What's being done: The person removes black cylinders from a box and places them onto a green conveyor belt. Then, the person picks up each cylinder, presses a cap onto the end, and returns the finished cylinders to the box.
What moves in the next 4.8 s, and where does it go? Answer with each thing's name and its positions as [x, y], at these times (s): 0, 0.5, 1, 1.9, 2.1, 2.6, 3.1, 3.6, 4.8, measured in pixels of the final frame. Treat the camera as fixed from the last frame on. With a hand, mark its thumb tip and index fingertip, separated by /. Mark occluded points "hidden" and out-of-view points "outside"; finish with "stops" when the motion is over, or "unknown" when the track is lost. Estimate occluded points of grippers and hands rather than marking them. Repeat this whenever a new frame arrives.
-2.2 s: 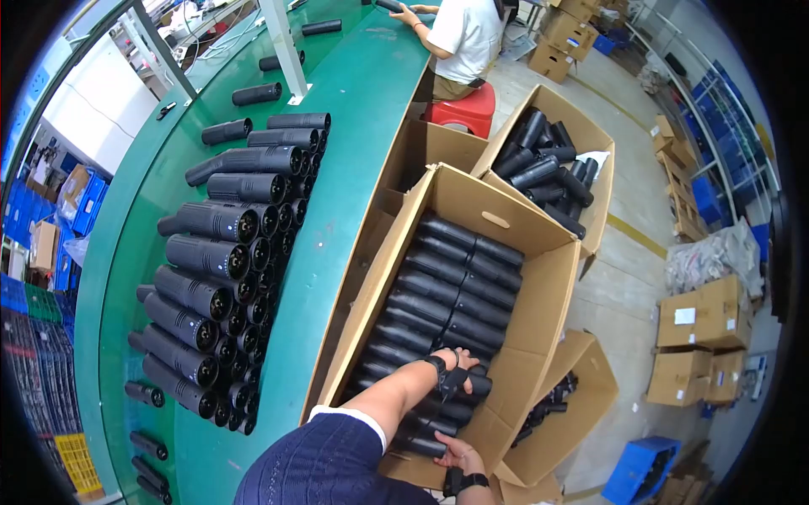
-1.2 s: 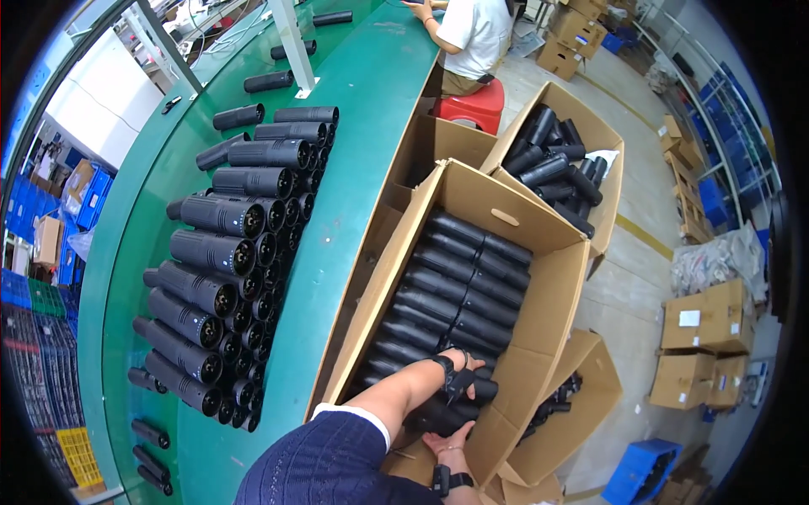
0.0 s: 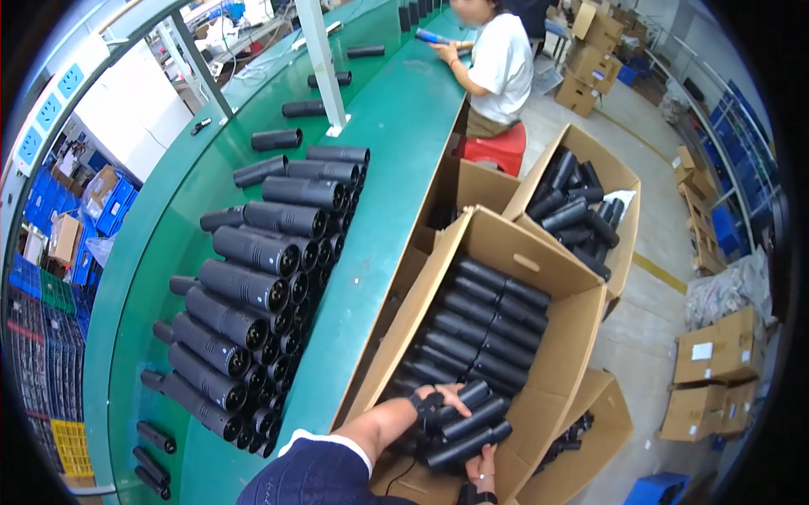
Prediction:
bunch of black cylinders: [463, 425] [470, 426] [473, 418] [470, 452] [441, 482] outside [209, 487] [212, 484] [217, 476]
left hand: [470, 416]/[476, 398] [475, 414]/[477, 396] [476, 417]/[475, 396] [466, 471]/[459, 413] outside/[415, 442] outside [207, 498]/[210, 483] [211, 495]/[209, 482] [217, 486]/[209, 487]
right hand: [485, 444]/[494, 429] [487, 438]/[494, 422] [485, 428]/[487, 418] [490, 463]/[494, 425] [466, 499]/[472, 446] outside/[252, 497] [203, 502]/[198, 466] [205, 490]/[208, 465] [230, 474]/[217, 438]

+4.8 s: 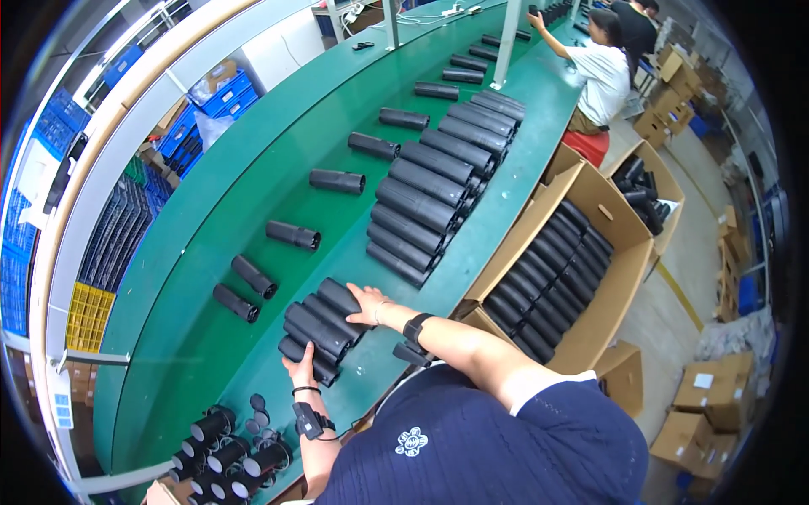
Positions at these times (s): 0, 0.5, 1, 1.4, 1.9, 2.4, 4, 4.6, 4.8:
black cylinder: hidden hidden hidden [482, 330] [544, 297] [519, 285] [495, 304] [450, 309] [415, 309]
left hand: [311, 342]/[286, 351] [307, 346]/[287, 356] [294, 346]/[285, 359] [292, 351]/[260, 365] [338, 312]/[322, 295] [525, 298]/[517, 270] [505, 316]/[500, 289] [458, 313]/[457, 291] [391, 296]/[405, 279]
right hand: [350, 319]/[350, 281] [380, 336]/[373, 310] [534, 344]/[537, 345] [484, 344]/[489, 326] [546, 320]/[543, 297] [541, 295]/[535, 268] [508, 287]/[490, 278] [471, 322]/[459, 281] [429, 350]/[427, 298]

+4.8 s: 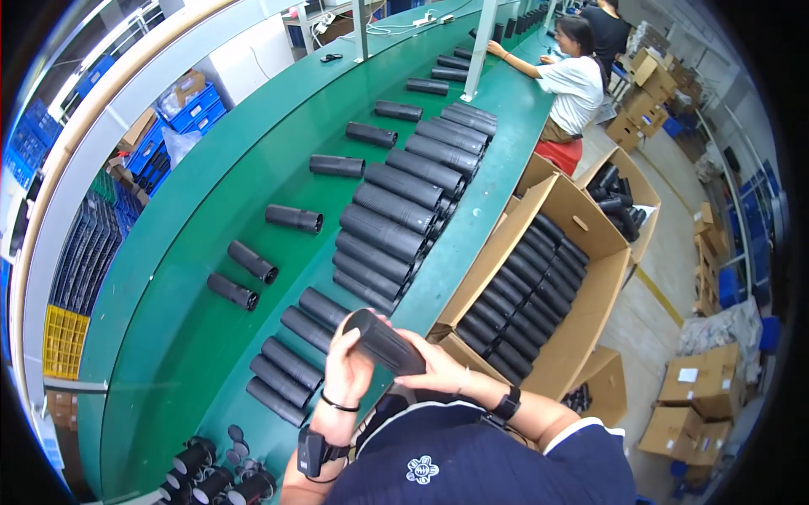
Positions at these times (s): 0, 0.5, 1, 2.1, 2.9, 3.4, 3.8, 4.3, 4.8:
black cylinder: [383, 343] [321, 371] [315, 373] [220, 340] [216, 318] [325, 315] [266, 292] [201, 323] [218, 308]
left hand: [357, 335]/[371, 314] [270, 369]/[284, 348] [325, 400]/[306, 350] [234, 357]/[197, 343] [231, 325]/[205, 305] [322, 335]/[301, 309] [276, 317]/[249, 303] [212, 323]/[194, 335] [282, 381]/[244, 389]
right hand: [401, 383]/[396, 330] [343, 399]/[330, 347] [317, 374]/[293, 358] [343, 327]/[349, 340] [381, 340]/[375, 340] [312, 330]/[302, 299] [330, 313]/[324, 285] [382, 347]/[375, 341] [322, 350]/[317, 347]

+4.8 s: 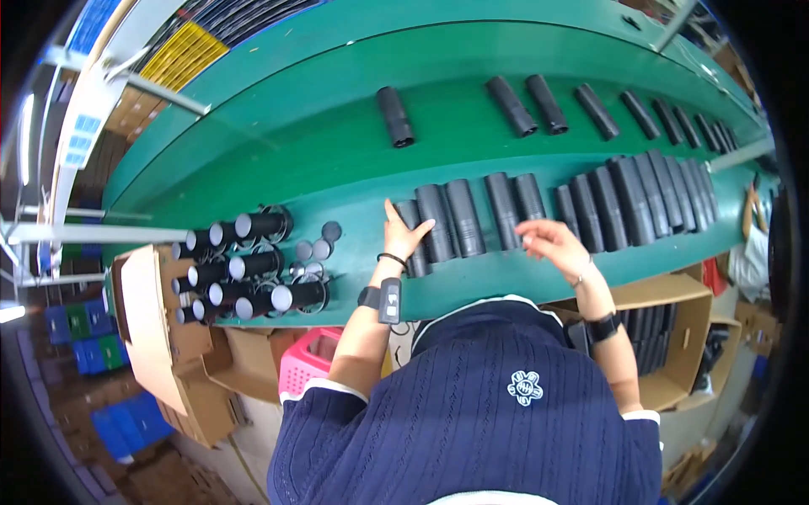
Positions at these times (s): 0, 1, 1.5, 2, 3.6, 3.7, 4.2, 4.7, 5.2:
black cylinder: [512, 106] [467, 103] [538, 116] stops
black cylinder: [411, 237] [388, 222] [446, 253] [438, 263] [383, 125] stops
black cylinder: [435, 222] [435, 222] [435, 222] [435, 222] [442, 237] [456, 255] [469, 274] [394, 199] [301, 143]
left hand: [430, 224]/[382, 201] [400, 241]/[385, 223] [418, 254]/[401, 222] [424, 267]/[402, 217] [438, 214]/[420, 183] [453, 250]/[442, 208] [451, 265]/[437, 221] [414, 209]/[397, 195] [320, 152]/[290, 148]
right hand: [526, 240]/[519, 233] [469, 134]/[466, 106] [402, 245]/[390, 234] [409, 225]/[398, 226] [531, 280]/[527, 266] [486, 256]/[483, 246] [446, 246]/[434, 240] [486, 244]/[476, 226] [549, 290]/[544, 272]

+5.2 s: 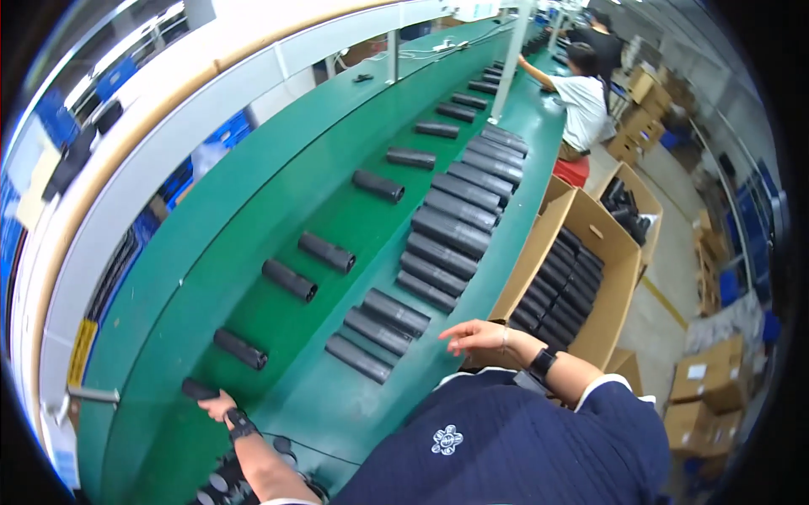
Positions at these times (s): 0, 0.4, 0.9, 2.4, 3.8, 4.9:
black cylinder: [205, 393] [241, 361] stops
black cylinder: [358, 359] [358, 359] [357, 368] [205, 416] [211, 422] [211, 422]
black cylinder: [378, 331] [378, 331] [378, 331] [378, 331] [365, 366] [375, 380]
left hand: [224, 387]/[201, 397] [274, 355]/[255, 352] [365, 368]/[335, 345] [230, 402]/[220, 415] [349, 354]/[343, 351] [383, 374]/[371, 364]
right hand: [455, 347]/[442, 339] [453, 342]/[445, 336] [374, 349]/[363, 339] [413, 354]/[400, 354] [380, 378]/[359, 341] [364, 371]/[359, 373]

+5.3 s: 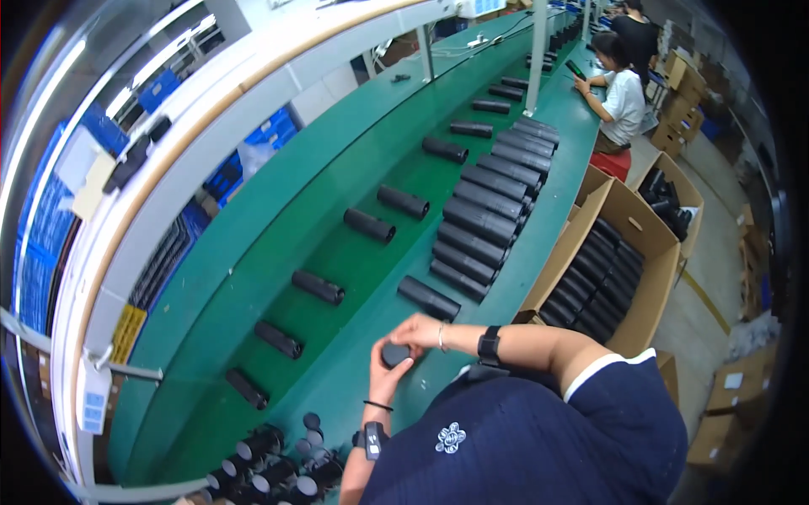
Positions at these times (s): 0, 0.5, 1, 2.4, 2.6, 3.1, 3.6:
black cylinder: [248, 389] [248, 389] [248, 389] [248, 389] [248, 389] [248, 389] [254, 344]
black cylinder: [397, 355] [375, 350] [359, 372] [216, 393] [218, 378] [225, 376] [221, 404]
black cylinder: [429, 298] [429, 298] [429, 298] [413, 302] [430, 301] [428, 304] [411, 306]
left hand: [414, 359]/[392, 339] [407, 351]/[376, 328] [401, 363]/[367, 348] [241, 378]/[217, 387] [231, 383]/[209, 386] [238, 370]/[221, 374] [272, 343]/[242, 340]
right hand: [393, 337]/[390, 339] [400, 355]/[374, 325] [389, 370]/[362, 344] [445, 321]/[424, 287] [445, 327]/[429, 291] [445, 329]/[428, 293] [428, 332]/[421, 290]

